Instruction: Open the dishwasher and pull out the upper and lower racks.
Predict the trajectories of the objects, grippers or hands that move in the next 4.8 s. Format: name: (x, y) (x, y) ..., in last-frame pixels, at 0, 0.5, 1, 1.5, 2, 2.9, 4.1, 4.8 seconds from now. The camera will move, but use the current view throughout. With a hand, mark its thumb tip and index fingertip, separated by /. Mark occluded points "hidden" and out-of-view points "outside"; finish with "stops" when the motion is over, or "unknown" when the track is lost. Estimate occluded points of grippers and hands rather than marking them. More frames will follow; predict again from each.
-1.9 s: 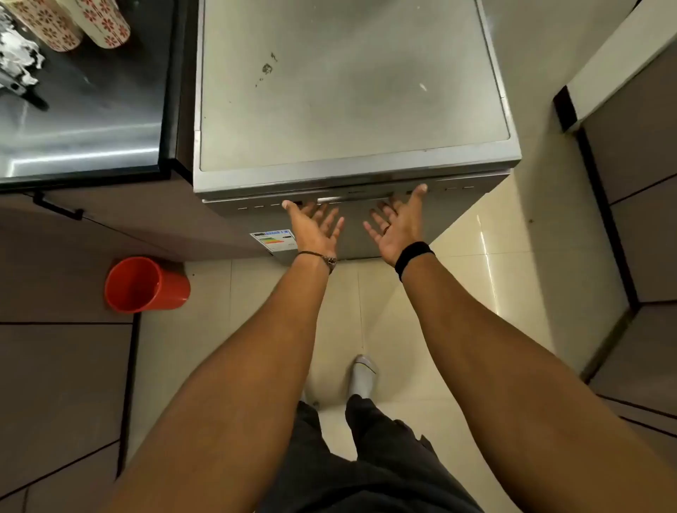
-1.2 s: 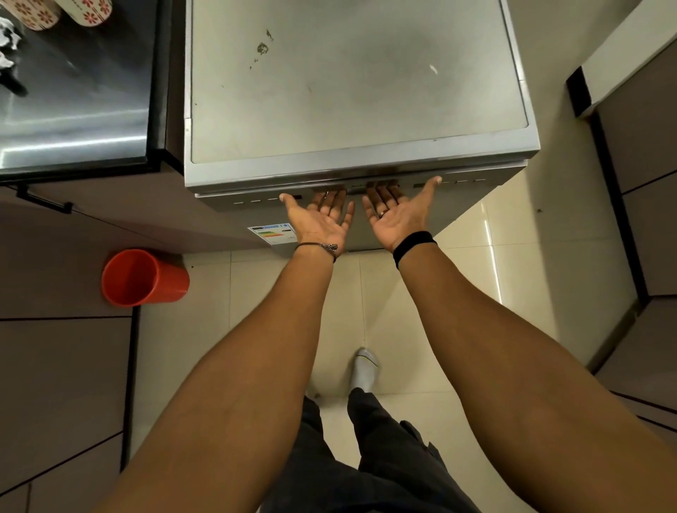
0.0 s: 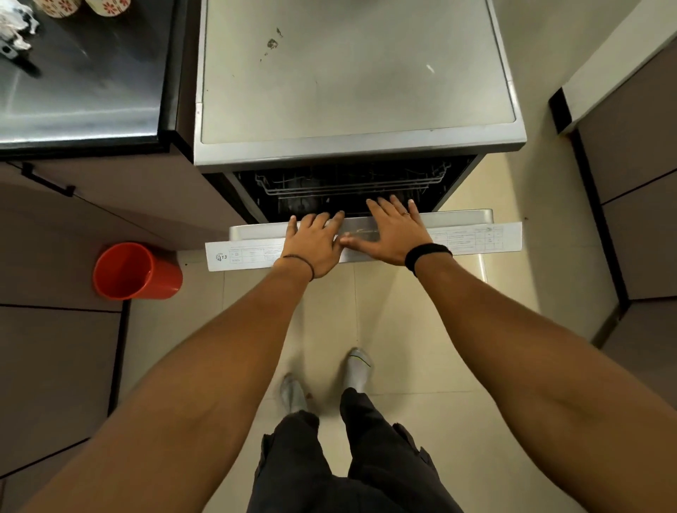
silver dishwasher door: (360, 233) (362, 286) (358, 323) (359, 331) (357, 329) (357, 318) stops
left hand: (342, 235)/(338, 211) (348, 314)/(343, 291) (353, 388)/(348, 360) (355, 414)/(350, 388) (353, 408)/(350, 386) (351, 383)/(348, 359) (343, 250)/(338, 227) (353, 234)/(344, 209)
right hand: (346, 239)/(370, 201) (352, 345)/(375, 289) (358, 417)/(373, 360) (359, 433)/(371, 389) (358, 423)/(368, 386) (357, 400)/(365, 368) (351, 259)/(359, 227) (356, 241)/(358, 208)

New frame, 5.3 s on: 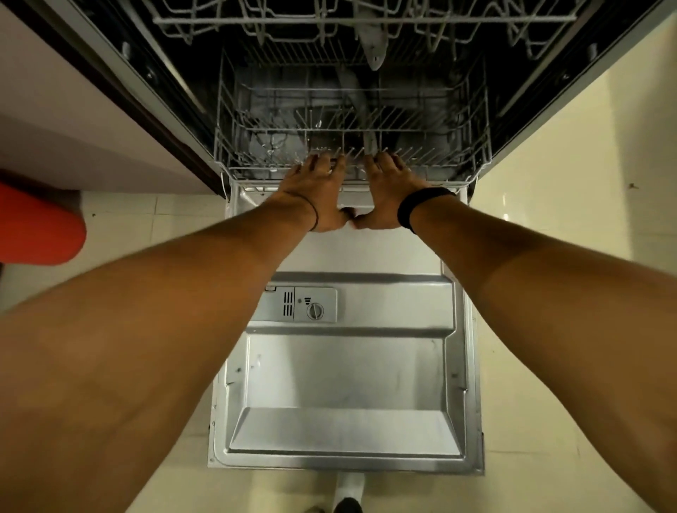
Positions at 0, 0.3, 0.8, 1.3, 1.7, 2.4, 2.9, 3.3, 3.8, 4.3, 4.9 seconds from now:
lower wire dishwasher rack: (352, 116) (351, 134) (348, 208) (345, 293) (346, 299) (351, 313) stops
upper wire dishwasher rack: (365, 16) (365, 16) (365, 16) (365, 16) (365, 16) (365, 16) outside outside outside (364, 49) (359, 86)
left hand: (353, 211)/(341, 150) (346, 239)/(342, 179) (333, 354)/(334, 291) (319, 482)/(333, 415) (319, 505)/(336, 435) (283, 227)/(290, 95) (303, 35)/outside (325, 65)/outside (317, 181)/(313, 64) (329, 372)/(328, 242) (311, 438)/(309, 311)
right hand: (350, 222)/(366, 150) (353, 260)/(368, 183) (350, 378)/(365, 294) outside/(364, 415) outside/(365, 437) (359, 253)/(371, 98) (388, 54)/outside (394, 83)/outside (392, 206)/(423, 59) (420, 403)/(460, 236) (407, 493)/(438, 308)

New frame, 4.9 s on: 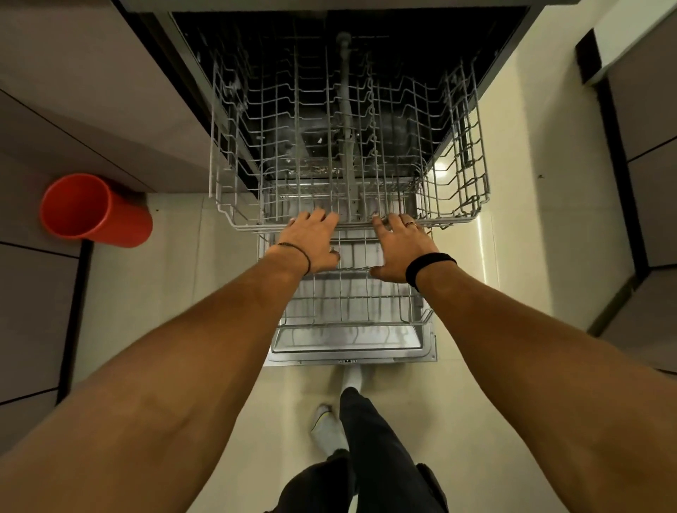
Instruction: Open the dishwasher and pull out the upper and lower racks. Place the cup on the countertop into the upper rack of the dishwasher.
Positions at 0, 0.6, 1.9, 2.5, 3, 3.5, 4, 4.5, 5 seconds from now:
upper wire dishwasher rack: (347, 132) (349, 172) (357, 198) stops
left hand: (336, 258)/(333, 219) (331, 332)/(331, 289) (303, 272)/(305, 221) outside unknown
right hand: (369, 271)/(378, 213) (367, 349)/(377, 288) (357, 278)/(357, 216) outside unknown

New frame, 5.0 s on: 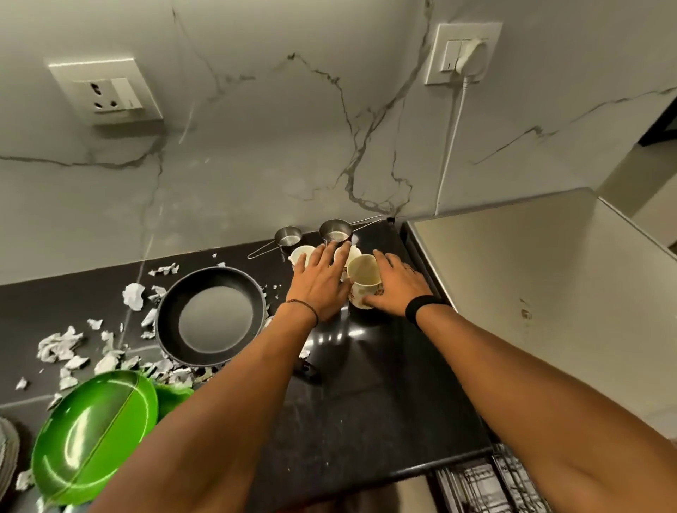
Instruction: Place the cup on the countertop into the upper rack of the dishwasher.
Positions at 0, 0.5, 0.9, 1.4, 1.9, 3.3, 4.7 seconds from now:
cream cup with red flowers: (364, 279) (368, 279) (413, 268) (515, 301) outside outside outside
left hand: (352, 274)/(346, 239) (351, 274)/(352, 240) (416, 288)/(404, 240) (537, 308)/(515, 276) outside/(674, 429) outside outside
right hand: (358, 297)/(377, 249) (354, 283)/(379, 250) (415, 261)/(426, 258) (550, 292)/(557, 287) (656, 468)/outside outside outside

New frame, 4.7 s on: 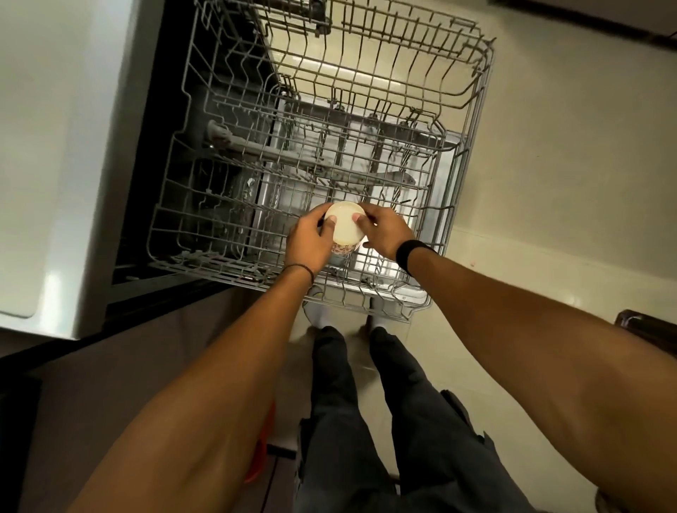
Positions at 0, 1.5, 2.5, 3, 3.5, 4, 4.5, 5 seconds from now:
left hand: (330, 218)/(332, 204) (334, 197)/(316, 163) outside outside outside outside outside outside
right hand: (355, 213)/(353, 207) (362, 190)/(365, 145) outside outside outside outside outside outside

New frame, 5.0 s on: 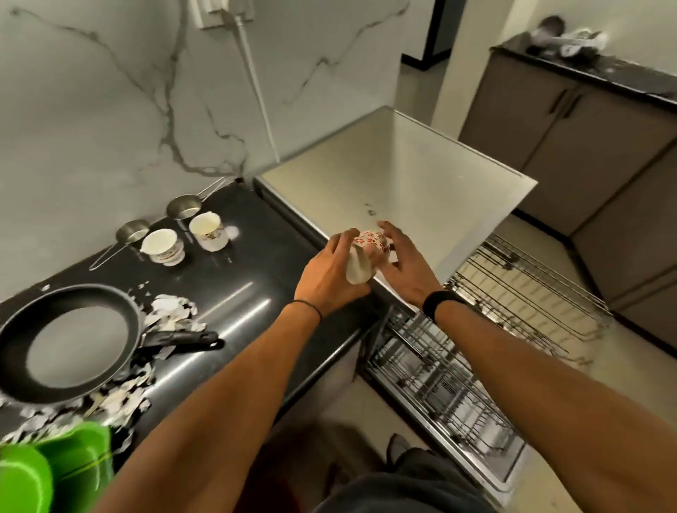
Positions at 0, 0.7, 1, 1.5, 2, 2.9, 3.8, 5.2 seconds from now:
cream cup with red flowers: (367, 255) (523, 290) (574, 303) (538, 308) (485, 322) (465, 334) (478, 330) (514, 364)
left hand: (370, 282)/(358, 234) (543, 314)/(527, 258) (587, 302)/(562, 270) (537, 298)/(530, 288) (487, 313)/(479, 308) (466, 327)/(457, 321) (483, 333)/(471, 314) (388, 280)/(368, 246)
right hand: (366, 249)/(377, 226) (529, 292)/(534, 264) (590, 297)/(585, 279) (558, 299)/(548, 287) (495, 313)/(490, 311) (475, 327)/(470, 319) (489, 330)/(487, 321) (399, 275)/(394, 239)

